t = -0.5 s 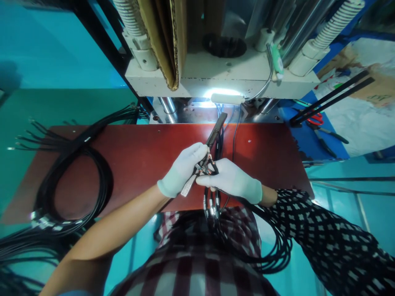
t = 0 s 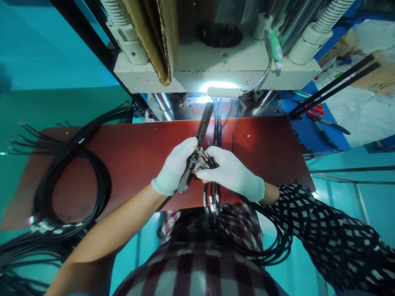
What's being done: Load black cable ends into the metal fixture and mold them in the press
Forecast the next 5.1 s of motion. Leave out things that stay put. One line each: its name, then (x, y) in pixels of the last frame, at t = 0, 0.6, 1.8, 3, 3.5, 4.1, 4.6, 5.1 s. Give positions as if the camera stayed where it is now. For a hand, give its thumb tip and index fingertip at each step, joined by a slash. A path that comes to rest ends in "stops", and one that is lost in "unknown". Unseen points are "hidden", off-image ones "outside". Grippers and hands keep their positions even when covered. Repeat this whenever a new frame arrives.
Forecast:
right hand: (198, 176)/(203, 167) (194, 174)/(200, 167) (196, 168)/(203, 166) (215, 153)/(208, 139) (199, 157)/(204, 167) (197, 159)/(205, 165) (222, 164)/(218, 157) (226, 167)/(232, 178)

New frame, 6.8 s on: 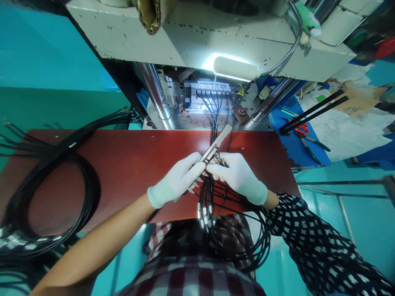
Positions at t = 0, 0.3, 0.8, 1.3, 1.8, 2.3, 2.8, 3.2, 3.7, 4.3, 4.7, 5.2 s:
left hand: (206, 163)/(197, 173) (203, 159)/(199, 171) (203, 159)/(201, 171) (206, 163)/(197, 173) (204, 158)/(204, 169) (205, 163)/(204, 173) (207, 165)/(201, 175) (205, 161)/(199, 171) (209, 166)/(201, 174) (208, 165)/(198, 175) stops
right hand: (207, 165)/(216, 175) (208, 163)/(214, 173) (219, 157)/(225, 168) (211, 158)/(222, 170) (227, 156)/(222, 162) (221, 156)/(225, 163) (219, 157)/(222, 165) (234, 146)/(224, 153) (220, 150)/(224, 160) (227, 153)/(227, 159) (224, 159)/(223, 157) (220, 162)/(221, 162)

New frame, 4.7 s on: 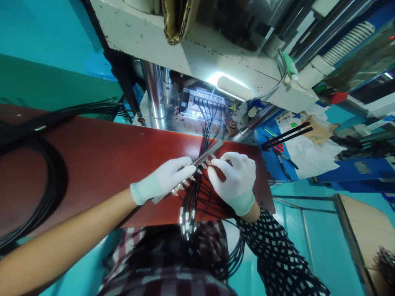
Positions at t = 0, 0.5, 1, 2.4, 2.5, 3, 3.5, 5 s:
long metal fixture bar: (189, 171) (181, 171) (175, 170) (172, 171) (179, 170) (237, 183) (249, 173) (228, 148)
black cable bundle with white labels: (187, 221) (186, 221) (185, 222) (184, 225) (185, 226) (190, 223) (189, 215) (186, 198)
long metal fixture bar: (210, 98) (210, 98) (210, 98) (210, 98) (210, 98) (210, 98) (210, 98) (197, 111)
left hand: (198, 167)/(186, 177) (197, 166)/(186, 178) (197, 166)/(185, 176) (196, 164)/(186, 175) (196, 164)/(186, 175) (238, 172)/(223, 177) (221, 122)/(221, 131) (222, 143)/(213, 157)
right hand: (213, 165)/(212, 164) (209, 168)/(210, 168) (202, 171)/(203, 174) (178, 195)/(183, 195) (180, 192)/(184, 192) (240, 162)/(236, 162) (261, 173)/(254, 171) (205, 110)/(208, 112)

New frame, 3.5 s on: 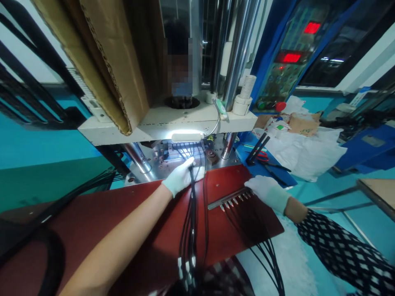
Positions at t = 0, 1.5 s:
long metal fixture bar: (231, 197) (200, 181)
black cable bundle with white labels: (187, 266) (169, 246)
long metal fixture bar: (185, 145) (176, 155)
left hand: (196, 157)/(199, 165) (192, 179)/(192, 193)
right hand: (253, 189)/(247, 189) (180, 152)/(186, 152)

